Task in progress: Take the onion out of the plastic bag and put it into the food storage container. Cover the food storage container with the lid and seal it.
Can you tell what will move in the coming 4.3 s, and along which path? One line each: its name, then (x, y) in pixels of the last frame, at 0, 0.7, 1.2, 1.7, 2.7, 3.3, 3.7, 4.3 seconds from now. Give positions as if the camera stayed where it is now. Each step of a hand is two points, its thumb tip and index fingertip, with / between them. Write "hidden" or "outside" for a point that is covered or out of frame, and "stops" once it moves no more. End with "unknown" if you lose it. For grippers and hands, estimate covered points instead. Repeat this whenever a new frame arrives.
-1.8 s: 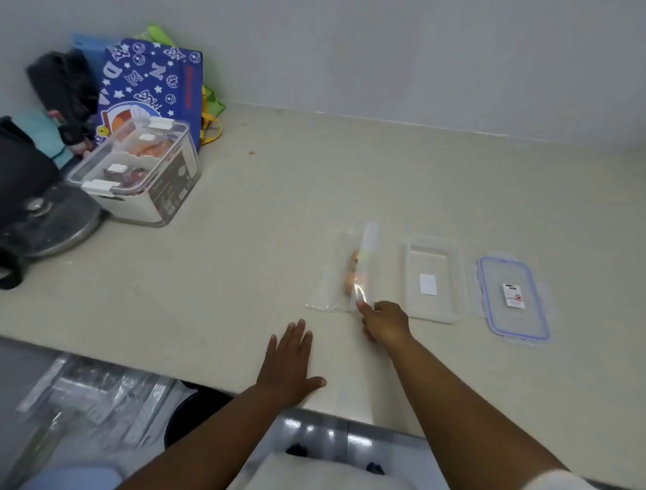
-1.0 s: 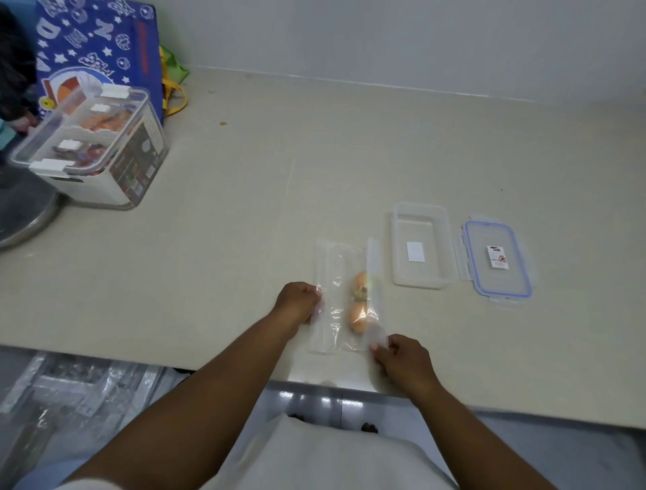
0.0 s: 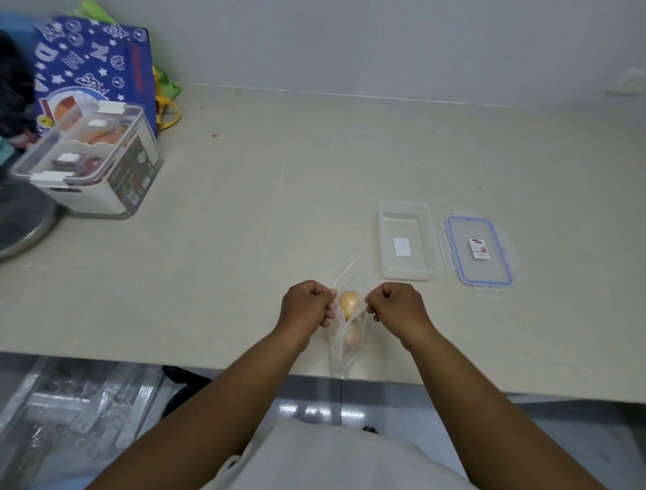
clear plastic bag: (348, 323) (344, 316) (344, 314) (347, 301) (345, 314) (347, 303) (345, 303) (313, 304)
yellow onion: (349, 304) (342, 295) (344, 284) (400, 251) (410, 258) stops
yellow onion: (349, 336) (348, 324) (346, 320) (346, 320) (345, 315) (403, 229) (398, 236) (403, 236)
left hand: (330, 293)/(330, 301) (323, 290)/(321, 296) (320, 280)/(318, 291) (324, 281)/(323, 290) (323, 283)/(323, 289) (322, 280)/(321, 288) (316, 281)/(316, 289) (284, 307)/(277, 302)
right hand: (372, 298)/(369, 307) (347, 293)/(339, 278) (340, 297)/(337, 279) (405, 255)/(404, 255) (348, 323)/(342, 314) (396, 233)/(406, 225) (392, 236)/(405, 228) (318, 325)/(318, 311)

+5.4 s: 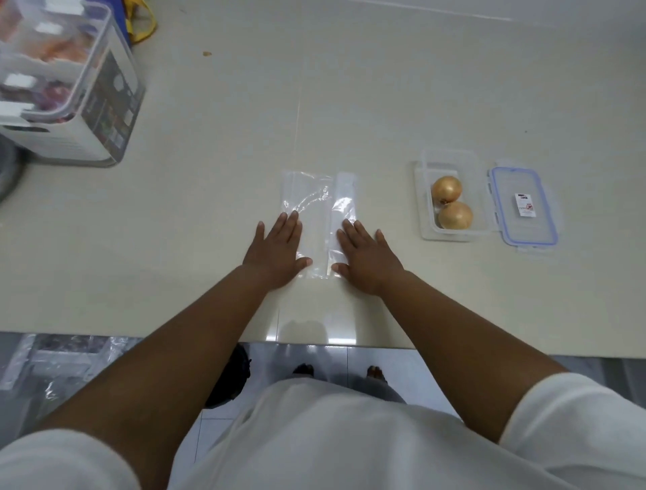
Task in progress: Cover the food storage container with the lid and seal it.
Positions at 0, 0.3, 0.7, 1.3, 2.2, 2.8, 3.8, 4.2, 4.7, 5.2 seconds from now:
yellow onion: (455, 216) (455, 216) (455, 216) (455, 216) (455, 216) (455, 216) (455, 216) (455, 216) (462, 223) (464, 242)
yellow onion: (446, 190) (446, 190) (446, 190) (446, 190) (446, 190) (446, 190) (446, 190) (446, 190) (446, 195) (408, 236)
clear food storage container: (450, 196) (450, 196) (450, 196) (450, 196) (450, 196) (450, 196) (439, 203) (434, 204) (425, 216) (408, 239)
clear lid with blue rim: (524, 206) (524, 206) (524, 206) (520, 208) (486, 197) (430, 194) (423, 201) (420, 201) (411, 210) (400, 233)
left hand: (309, 256)/(296, 220) (312, 256)/(305, 216) (424, 238)/(418, 215) (521, 214)/(498, 204) (489, 197)/(468, 186) (440, 189)/(409, 184) (439, 192)/(422, 191) (439, 189)/(423, 190) (432, 206)/(413, 222) (396, 231)/(379, 209)
right hand: (336, 262)/(342, 229) (339, 263)/(347, 224) (473, 263)/(480, 242) (566, 221)/(575, 224) (543, 204)/(545, 201) (483, 193)/(493, 193) (473, 195)/(483, 198) (474, 194)/(479, 196) (470, 197)/(461, 194) (460, 205)/(454, 190)

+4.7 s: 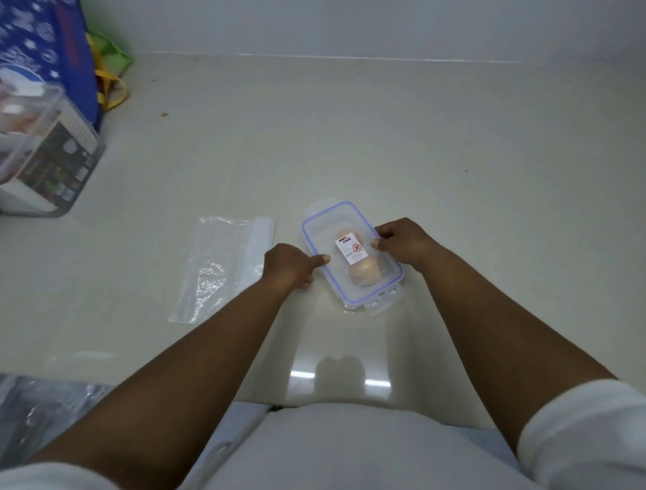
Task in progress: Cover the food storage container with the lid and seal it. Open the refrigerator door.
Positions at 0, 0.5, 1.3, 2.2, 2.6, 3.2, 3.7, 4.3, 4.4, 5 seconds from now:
yellow onion: (364, 271) (361, 292) (361, 279) (367, 275) (361, 281) (362, 296) stops
yellow onion: (346, 242) (303, 284) (304, 286) (306, 283) (302, 286) (300, 296) stops
clear food storage container: (353, 260) (337, 286) (342, 287) (343, 280) (346, 279) (354, 278) stops
clear lid with blue rim: (351, 252) (342, 276) (345, 279) (344, 272) (349, 269) (362, 268) stops
left hand: (323, 255)/(306, 271) (287, 280)/(277, 256) (296, 278)/(274, 280) (297, 278)/(288, 276) (289, 280)/(286, 292) outside outside outside outside outside
right hand: (371, 244)/(368, 240) (354, 254)/(354, 237) (380, 285)/(400, 299) (384, 274)/(397, 288) (395, 297)/(399, 299) outside unknown

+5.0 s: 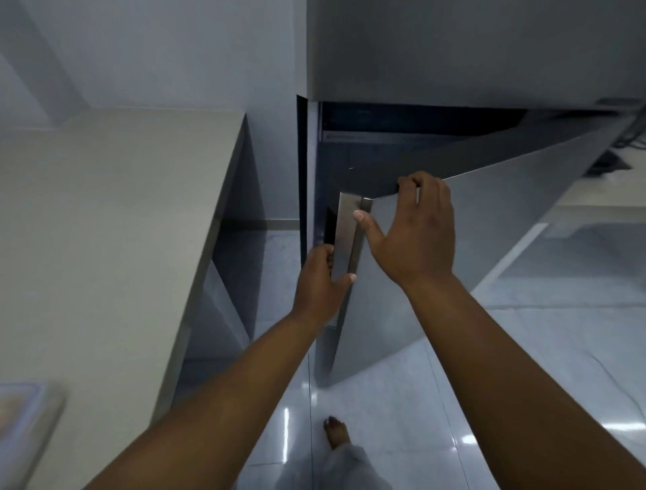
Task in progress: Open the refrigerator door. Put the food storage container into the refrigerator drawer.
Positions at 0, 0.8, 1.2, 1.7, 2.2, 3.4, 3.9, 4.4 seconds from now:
yellow onion: outside outside outside outside outside outside (98, 412) (318, 308)
yellow onion: outside outside outside outside outside outside (55, 475) (275, 338)
clear food storage container: (24, 434) (24, 434) (24, 434) (24, 434) (24, 434) (24, 427) (131, 410) (306, 327)
clear lid with blue rim: (16, 414) (16, 414) (16, 414) (16, 414) (16, 414) (15, 422) (125, 403) (305, 322)
gray lower refrigerator door: (459, 242) outside outside outside stops
left hand: (358, 279)/(341, 259) (578, 421)/(575, 358) outside (431, 444)/(420, 386) outside outside outside (273, 343)/(275, 338)
right hand: (363, 213)/(406, 189) outside outside (535, 466)/(538, 412) outside outside/(40, 395) (137, 397)/(150, 381) (337, 313)/(343, 308)

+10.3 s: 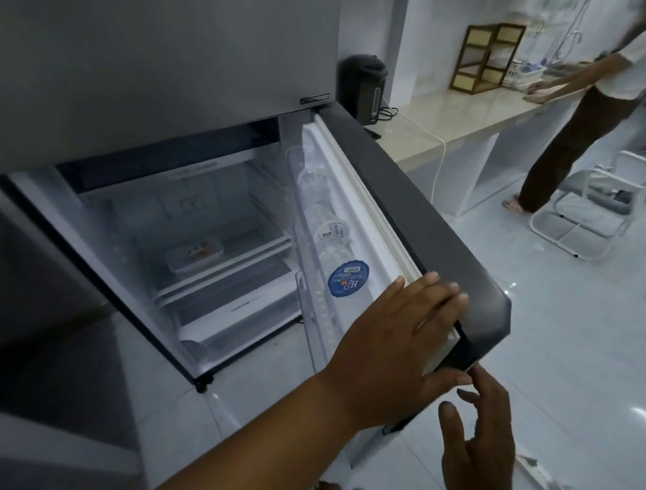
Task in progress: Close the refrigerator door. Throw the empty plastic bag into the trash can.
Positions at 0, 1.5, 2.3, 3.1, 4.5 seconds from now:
gray lower refrigerator door: (384, 268) (186, 234) (120, 250) hidden hidden
left hand: (467, 369)/(459, 293) (38, 236)/(12, 235) outside outside outside
right hand: (450, 400)/(458, 359) (71, 246)/(67, 195) (36, 386)/(8, 358) outside outside

